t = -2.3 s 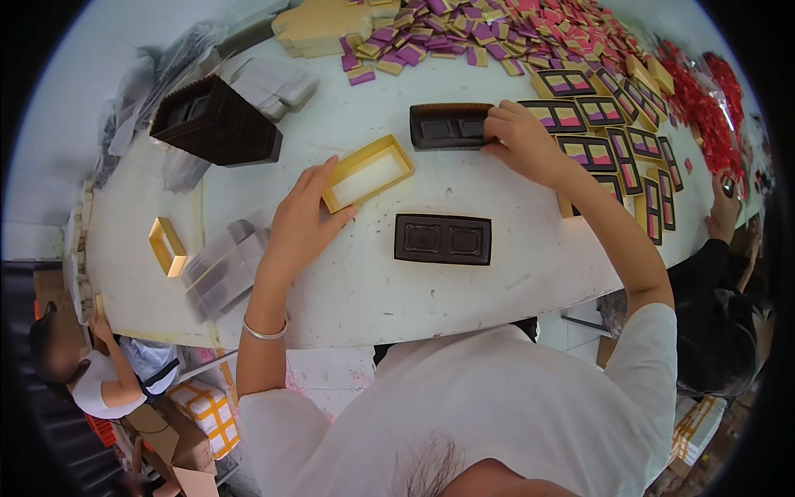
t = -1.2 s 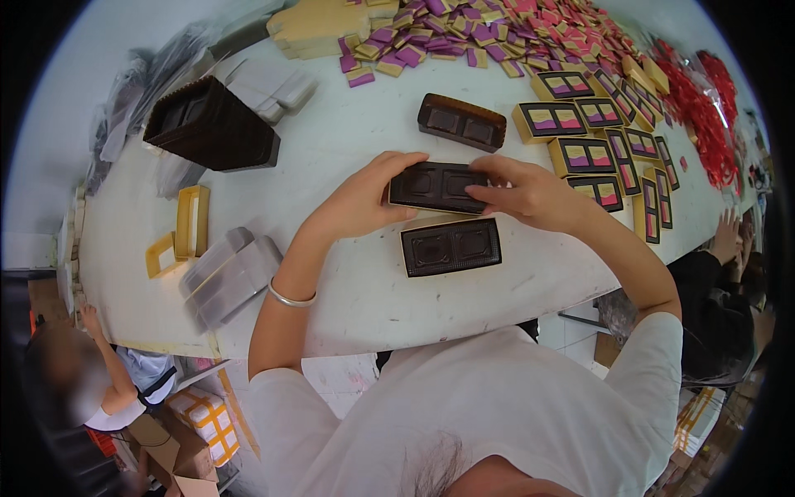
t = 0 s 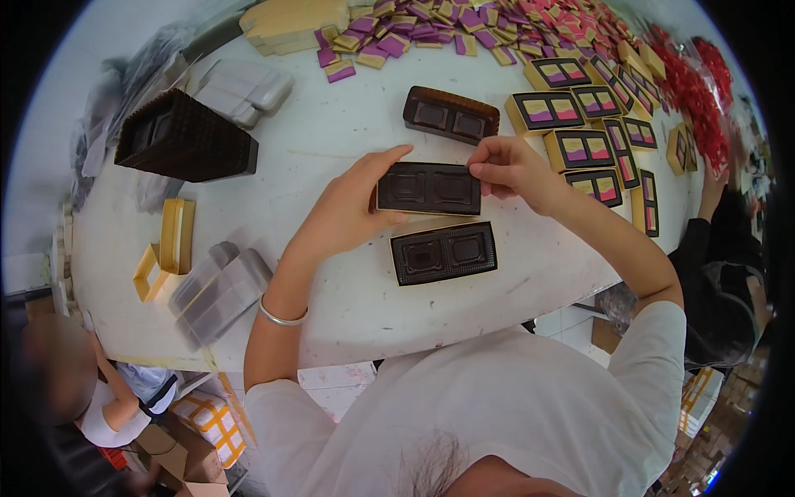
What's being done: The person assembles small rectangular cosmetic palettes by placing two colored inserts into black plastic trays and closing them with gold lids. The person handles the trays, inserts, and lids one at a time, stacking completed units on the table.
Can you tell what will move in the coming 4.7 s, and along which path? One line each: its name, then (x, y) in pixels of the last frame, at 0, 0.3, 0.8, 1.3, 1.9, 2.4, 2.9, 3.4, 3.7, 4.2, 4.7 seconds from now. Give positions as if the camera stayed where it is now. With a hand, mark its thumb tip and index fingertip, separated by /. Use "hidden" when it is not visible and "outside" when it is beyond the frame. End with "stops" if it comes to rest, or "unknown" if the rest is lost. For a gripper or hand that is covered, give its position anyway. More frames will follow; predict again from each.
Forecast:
gold box base: (429, 193) (441, 194) (435, 198) (435, 198) (435, 198) (435, 198) (435, 198) (435, 198) (435, 198) (440, 195) (448, 195)
dark plastic tray: (429, 189) (441, 189) (435, 194) (435, 194) (435, 194) (435, 194) (435, 194) (435, 194) (435, 194) (440, 191) (448, 191)
purple and gold insert: hidden hidden (368, 52) (401, 171) (380, 202) (371, 191) (422, 207) (414, 176) (413, 152) (423, 203) (426, 194)
left hand: (406, 220)/(412, 154) (423, 225)/(425, 169) (409, 192)/(401, 144) (414, 168)/(396, 116) (389, 153)/(379, 133) (376, 209)/(372, 192) (411, 223)/(412, 160) (408, 177)/(420, 150) (392, 150)/(412, 138) (429, 226)/(412, 172) (418, 205)/(413, 173)
right hand: (471, 172)/(473, 167) (461, 159)/(465, 149) (369, 63)/(377, 48) (419, 167)/(392, 126) (445, 200)/(424, 188) (416, 189)/(395, 162) (452, 216)/(439, 203) (438, 179)/(423, 166) (417, 183)/(420, 143) (442, 212)/(426, 205) (428, 142)/(425, 138)

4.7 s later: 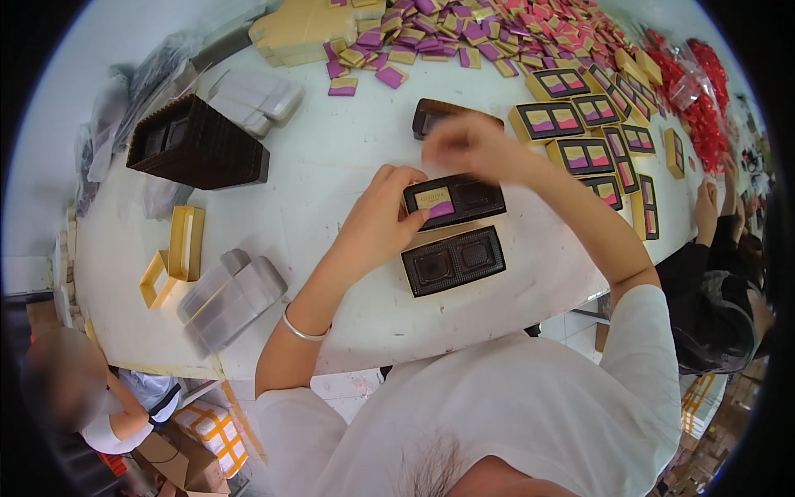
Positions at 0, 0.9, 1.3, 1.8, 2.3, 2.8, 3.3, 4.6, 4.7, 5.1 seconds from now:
purple and gold insert: hidden (410, 185) (444, 271) (427, 274) (432, 270) (422, 265) (436, 276) (448, 268) stops
pink and gold insert: hidden hidden hidden hidden hidden hidden hidden (490, 187) (493, 189) (465, 201)
left hand: (426, 214)/(420, 183) (408, 188)/(406, 147) (410, 278)/(410, 212) (415, 298)/(412, 256) (423, 298)/(417, 260) (415, 299)/(424, 273) (419, 306)/(416, 266) (482, 187)/(473, 146) (484, 184)/(472, 148) (447, 228)/(441, 177)
right hand: (434, 153)/(431, 149) (444, 200)/(427, 173) (464, 285)/(462, 278) (433, 275)/(433, 266) (447, 287)/(444, 271) (440, 277)/(437, 272) (526, 51)/(525, 37) (502, 227)/(490, 178) (499, 228)/(489, 186) (472, 211)/(472, 196)

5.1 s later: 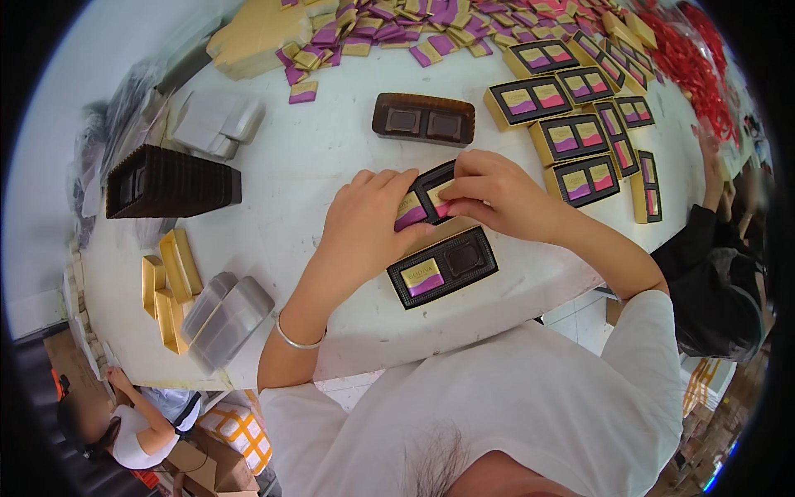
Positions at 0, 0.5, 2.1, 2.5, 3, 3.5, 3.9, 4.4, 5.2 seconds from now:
gold box base: (427, 203) (430, 198) (432, 198) (436, 192) (425, 192) (425, 192) (428, 195) (554, 162) (585, 146)
dark plastic tray: (427, 198) (430, 195) (432, 195) (436, 189) (426, 189) (426, 189) (429, 192) (555, 160) (589, 145)
gold box with black tray: (442, 267) (442, 267) (442, 267) (442, 267) (442, 267) (448, 260) (440, 260) (566, 211) (594, 192)
dark plastic tray: (424, 119) (424, 119) (424, 119) (424, 119) (424, 119) (424, 119) (424, 119) (423, 117) (425, 148)
purple and gold insert: (409, 211) (406, 210) (413, 206) (412, 200) (402, 201) (402, 201) (404, 203) (542, 161) (578, 144)
purple and gold insert: (422, 277) (422, 277) (422, 277) (422, 277) (422, 277) (431, 274) (417, 273) (553, 211) (583, 190)
pink and gold insert: (443, 198) (444, 191) (449, 189) (451, 183) (445, 181) (445, 181) (436, 185) (572, 158) (603, 142)
pink and gold insert: hidden hidden hidden hidden (463, 254) (457, 247) (462, 254) (531, 225) (609, 190)
left hand: (425, 230)/(414, 176) (423, 230)/(412, 176) (429, 224)/(416, 173) (429, 223)/(416, 166) (448, 297)/(451, 226) (442, 285)/(449, 230) (428, 287)/(410, 213) (439, 160)/(430, 95) (153, 300)/(150, 297)
right hand: (450, 210)/(449, 194) (472, 56)/(472, 55) outside (502, 12)/(502, 7) (482, 274)/(478, 249) (462, 260)/(473, 251) (428, 275)/(426, 217) (573, 212)/(574, 168) (459, 157)/(456, 152)

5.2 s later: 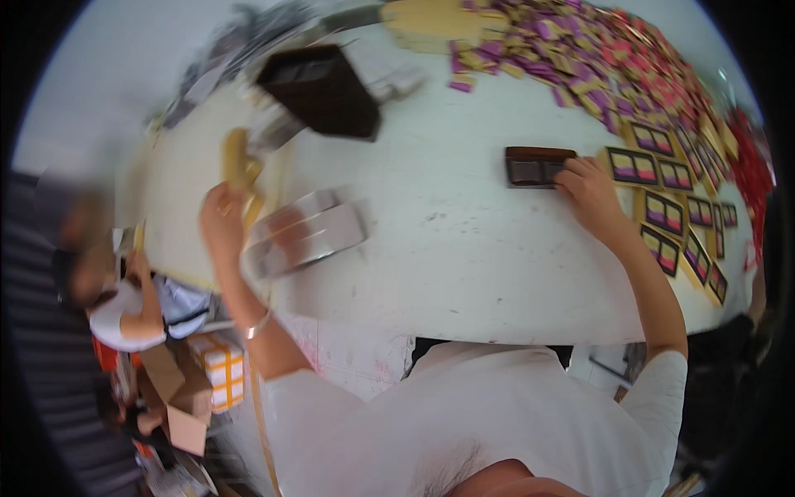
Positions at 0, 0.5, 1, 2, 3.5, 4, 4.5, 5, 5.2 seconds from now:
dark plastic tray: (542, 168) (579, 191) (523, 239) (522, 246) (532, 232) (541, 228) stops
gold box base: (235, 162) (520, 240) (520, 243) (514, 251) (525, 239) (535, 235) stops
pink and gold insert: hidden hidden hidden hidden hidden hidden (613, 129) (550, 225) (552, 231)
left hand: (236, 191)/(233, 188) (482, 269)/(491, 235) (492, 269)/(507, 214) (482, 265)/(512, 217) (507, 254)/(512, 201) (508, 257)/(516, 207) (509, 253)/(514, 202) stops
right hand: (562, 188)/(562, 182) (604, 156)/(583, 178) (526, 256)/(530, 211) (544, 288)/(544, 278) (512, 234)/(518, 227) (643, 94)/(647, 87) (619, 138)/(609, 123) (547, 245)/(549, 231) (564, 245)/(564, 235)

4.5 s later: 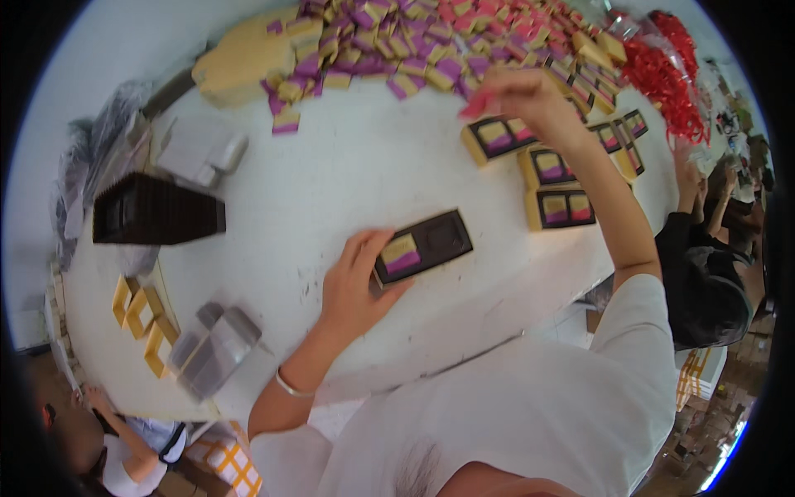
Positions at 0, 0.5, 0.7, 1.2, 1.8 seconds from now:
dark plastic tray: (422, 247) (423, 246) (425, 247) (422, 248) (547, 171)
gold box base: (422, 250) (423, 250) (425, 250) (422, 250) (543, 175)
purple and gold insert: (400, 255) (403, 251) (405, 251) (403, 253) (538, 168)
pink and gold insert: (478, 103) (436, 238) (442, 241) (438, 241) (559, 177)
left hand: (405, 280)/(388, 230) (409, 278)/(392, 226) (406, 281)/(395, 226) (412, 281)/(395, 227) (299, 327)/(271, 310)
right hand: (488, 111)/(471, 98) (441, 260)/(438, 246) (461, 249)/(456, 240) (446, 296)/(440, 247) (549, 195)/(566, 162)

